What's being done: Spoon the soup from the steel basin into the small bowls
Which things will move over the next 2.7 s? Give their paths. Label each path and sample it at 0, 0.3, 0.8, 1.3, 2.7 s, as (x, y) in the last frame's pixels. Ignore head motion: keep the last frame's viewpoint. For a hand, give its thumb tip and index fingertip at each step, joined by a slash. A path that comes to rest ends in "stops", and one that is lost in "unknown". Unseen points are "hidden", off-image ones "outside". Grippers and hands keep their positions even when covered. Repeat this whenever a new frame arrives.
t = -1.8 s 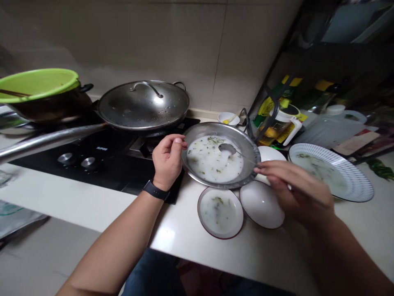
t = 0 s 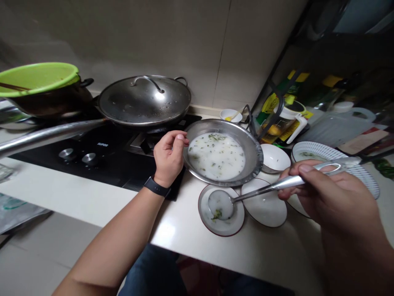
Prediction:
long-handled steel ladle: (265, 190) (274, 173) (254, 160) (268, 167) (263, 189)
right hand: (291, 165)/(289, 172) (312, 151)/(313, 155) (270, 171)/(264, 167) (336, 178)/(325, 180) (294, 164)/(288, 172)

